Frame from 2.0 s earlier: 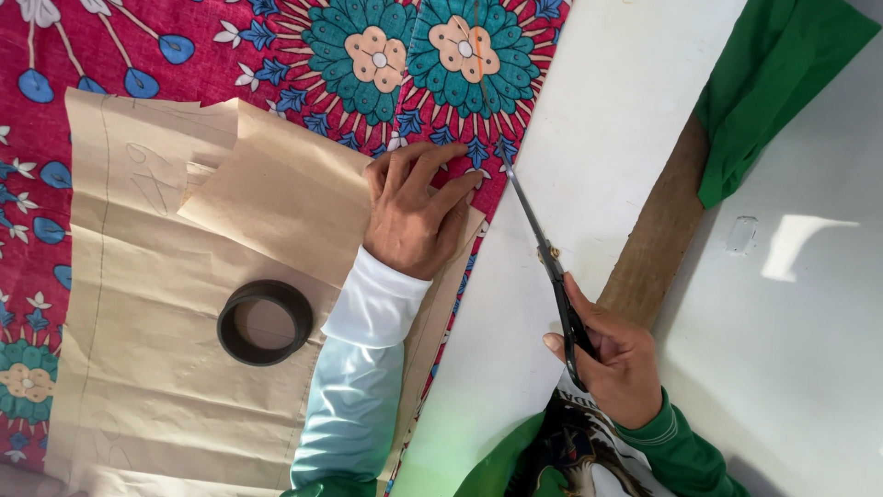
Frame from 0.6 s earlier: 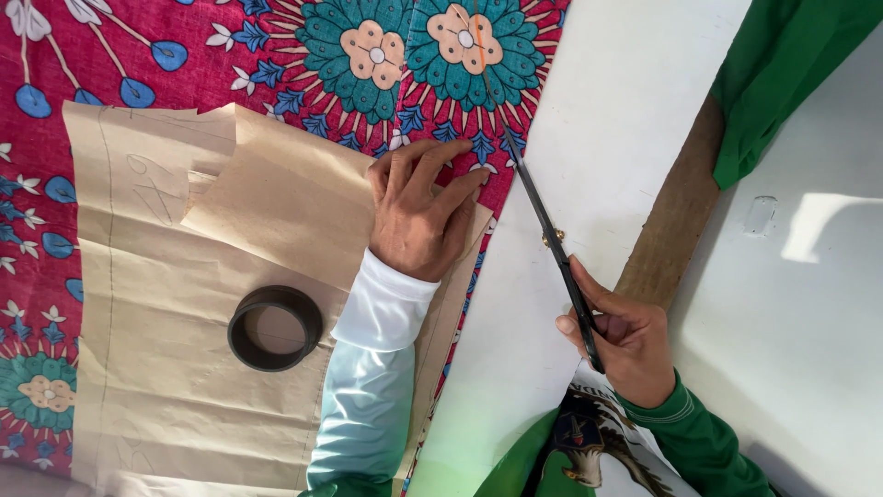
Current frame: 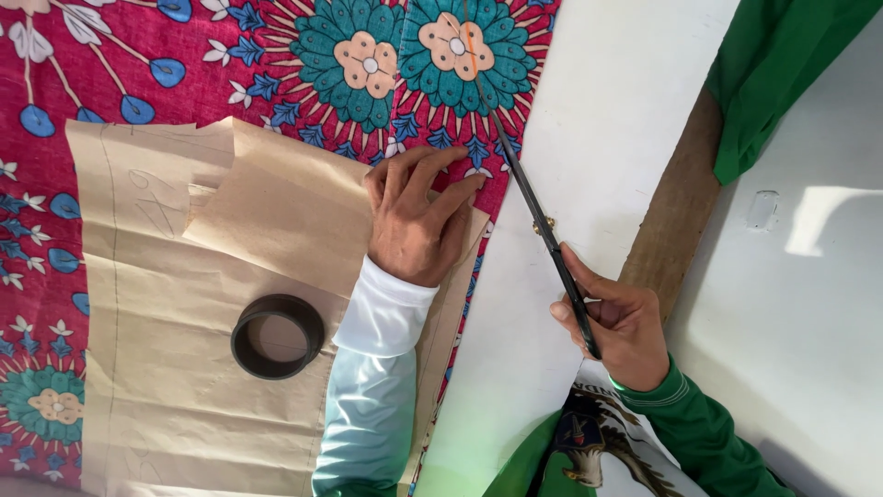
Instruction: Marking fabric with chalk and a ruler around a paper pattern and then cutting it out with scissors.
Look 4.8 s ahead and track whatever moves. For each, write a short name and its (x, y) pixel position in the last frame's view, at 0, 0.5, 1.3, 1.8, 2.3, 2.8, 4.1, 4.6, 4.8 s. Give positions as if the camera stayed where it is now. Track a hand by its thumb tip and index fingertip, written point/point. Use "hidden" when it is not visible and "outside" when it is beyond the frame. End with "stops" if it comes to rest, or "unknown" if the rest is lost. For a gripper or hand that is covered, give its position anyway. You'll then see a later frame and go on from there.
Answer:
black tailor's scissors: (545, 229) (530, 216) (519, 199) (508, 181) (500, 170) (494, 163) (482, 117) (477, 96) (477, 97)
right hand: (553, 312)/(562, 250) (537, 298)/(545, 241) (519, 279)/(529, 224) (507, 261)/(517, 210) (496, 244)/(511, 194) (489, 235)/(501, 187) (473, 188)/(491, 143) (466, 163)/(486, 118) (467, 163)/(487, 118)

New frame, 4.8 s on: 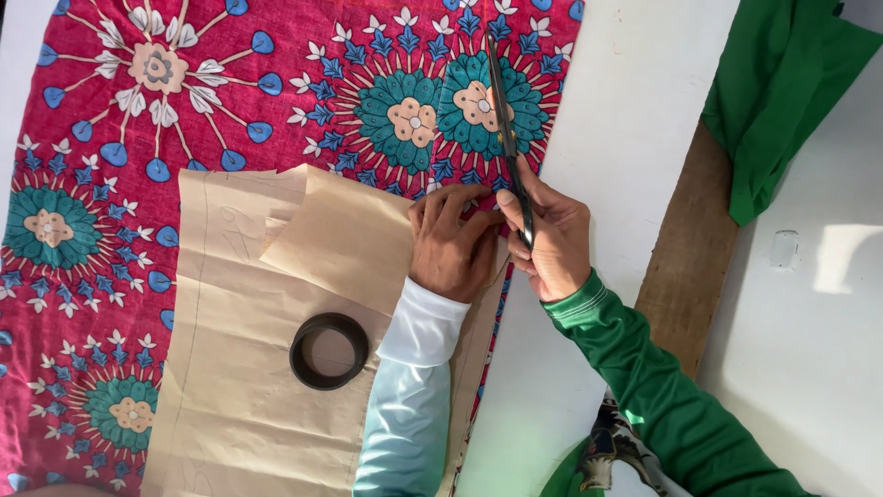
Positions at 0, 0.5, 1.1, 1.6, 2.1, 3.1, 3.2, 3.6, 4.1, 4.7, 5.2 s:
black tailor's scissors: (508, 141) (507, 121) (503, 106) (496, 103) (496, 96) (798, 159) (798, 124) (750, 33) (691, 22) outside outside
small pink floral fabric scrap: hidden hidden hidden hidden hidden (621, 69) (634, 62) (713, 197) (675, 154) (659, 178) (609, 168)
left hand: (493, 220)/(499, 220) (492, 222)/(496, 221) (490, 224)/(492, 223) (487, 224)/(489, 223) (490, 229)/(494, 225) (579, 184)/(572, 139) (623, 146)/(605, 82) (664, 168)/(675, 170) (658, 133)/(655, 169) (672, 139)/(631, 162) (607, 195)/(594, 158)
right hand: (500, 193)/(515, 158) (500, 172)/(514, 144) (498, 153)/(508, 126) (489, 152)/(504, 121) (479, 138)/(499, 108) (806, 229)/(812, 171) (814, 194)/(817, 135) (784, 89)/(766, 29) (732, 77)/(708, 21) (659, 14)/outside outside

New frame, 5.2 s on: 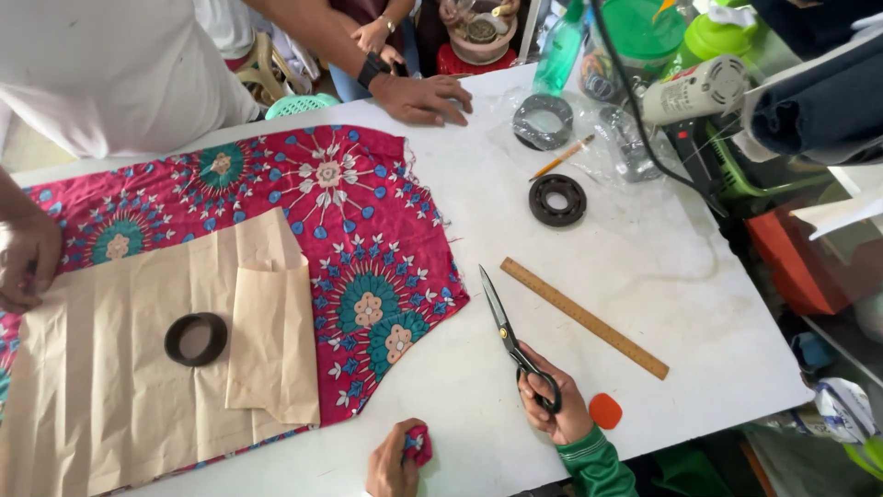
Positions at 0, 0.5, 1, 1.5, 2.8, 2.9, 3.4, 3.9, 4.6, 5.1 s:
black tailor's scissors: (508, 338) (529, 342) (533, 336) (518, 343) (492, 361) stops
small pink floral fabric scrap: (415, 445) (460, 475) (451, 442) hidden hidden hidden hidden hidden hidden hidden
left hand: (403, 459)/(420, 431) (497, 490)/(449, 477) (458, 422)/(459, 411) outside (436, 311)/(429, 301) stops
right hand: (531, 381)/(520, 348) (564, 391)/(540, 350) (571, 383)/(539, 352) (557, 380)/(529, 340) (524, 404)/(512, 376) (522, 408)/(514, 377) (515, 415)/(513, 377) (515, 423)/(514, 378) (510, 417)/(509, 377) (508, 417)/(508, 376)

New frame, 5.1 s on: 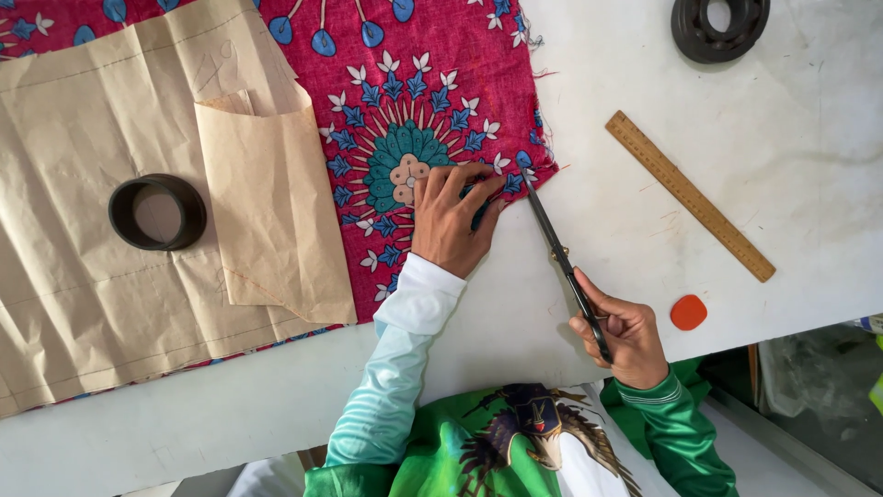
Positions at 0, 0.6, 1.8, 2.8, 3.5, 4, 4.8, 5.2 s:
black tailor's scissors: (561, 257) (555, 240) (547, 207) (535, 182) (528, 165) (526, 167) (586, 306) (621, 291)
brown paper pattern: (152, 210) (152, 210) (152, 210) (152, 210) (152, 210) (152, 210) (152, 210) (125, 286)
left hand: (500, 199)/(503, 181) (500, 199)/(504, 181) (495, 201)/(495, 190) (495, 202)/(495, 192) (497, 205)/(497, 192) (500, 205)/(500, 191) (278, 263)/(248, 278) (496, 265)/(455, 234)
right hand: (575, 325)/(580, 277) (572, 307)/(575, 262) (569, 270)/(565, 226) (557, 243)/(554, 200) (550, 223)/(548, 180) (543, 227)/(542, 184) (604, 371)/(602, 318) (628, 355)/(634, 305)

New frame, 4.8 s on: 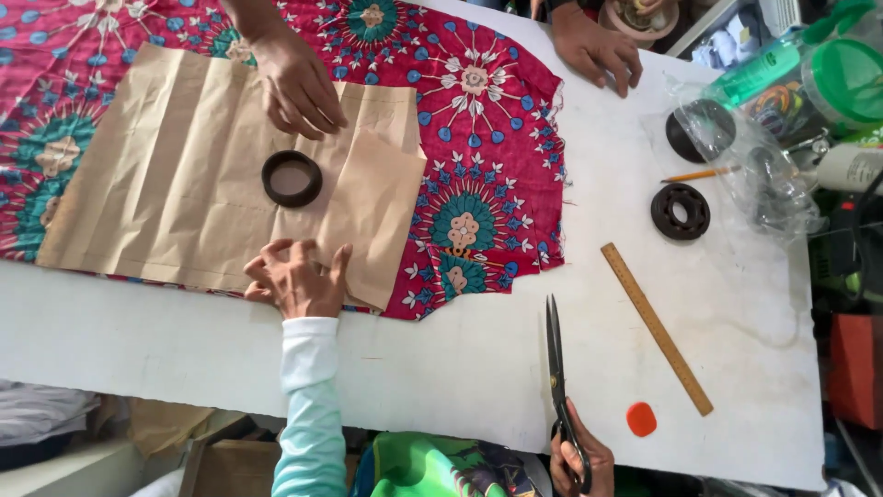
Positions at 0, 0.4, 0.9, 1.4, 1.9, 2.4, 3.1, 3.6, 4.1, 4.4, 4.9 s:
black tailor's scissors: (557, 387) (587, 384) (593, 381) (620, 370) (606, 268) (656, 266) (656, 268) (633, 215) (622, 202) (633, 207) (638, 204)
brown paper pattern: (241, 182) (276, 197) (277, 192) (339, 245) stops
left hand: (347, 248)/(315, 253) (513, 286)/(497, 249) (462, 269)/(464, 259) (503, 237)/(486, 196) (501, 235)/(490, 194) (504, 227)/(500, 189) (506, 219)/(499, 189) (506, 220)/(499, 188) stops
right hand: (561, 448)/(568, 404) (584, 442)/(596, 403) (589, 439)/(602, 399) (621, 430)/(633, 390) (649, 321)/(629, 280) (708, 306)/(679, 269) (713, 283)/(681, 267) (688, 214)/(650, 209) (678, 199)/(635, 193) (692, 210)/(649, 196) (698, 207)/(654, 190)

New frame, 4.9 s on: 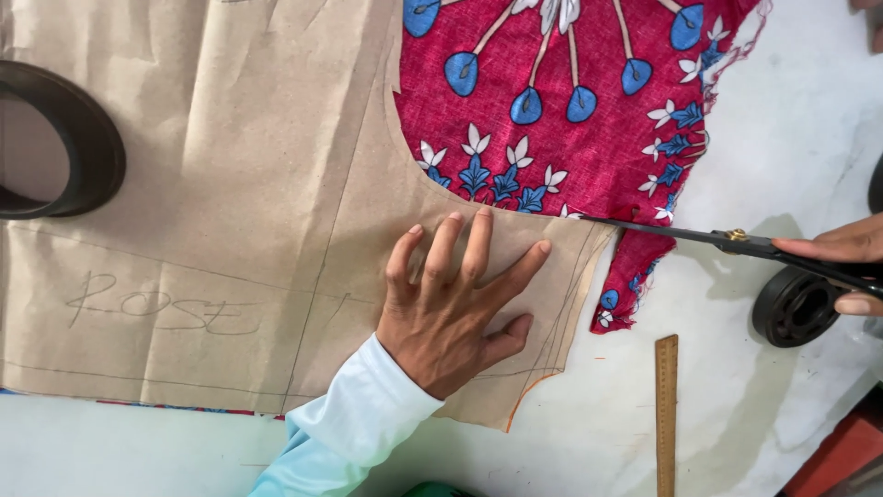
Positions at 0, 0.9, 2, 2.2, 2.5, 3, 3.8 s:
black tailor's scissors: (737, 243) (721, 241) (699, 236) (687, 233) (680, 238) (666, 235) (651, 229)
left hand: (525, 308)/(542, 241) (523, 309)/(539, 241) (517, 317)/(497, 242) stops
right hand: (831, 307)/(778, 237) (815, 304)/(763, 237) (783, 306)/(735, 235) (768, 304)/(722, 233) (758, 312)/(714, 238) (743, 307)/(701, 237) (725, 305)/(684, 233)

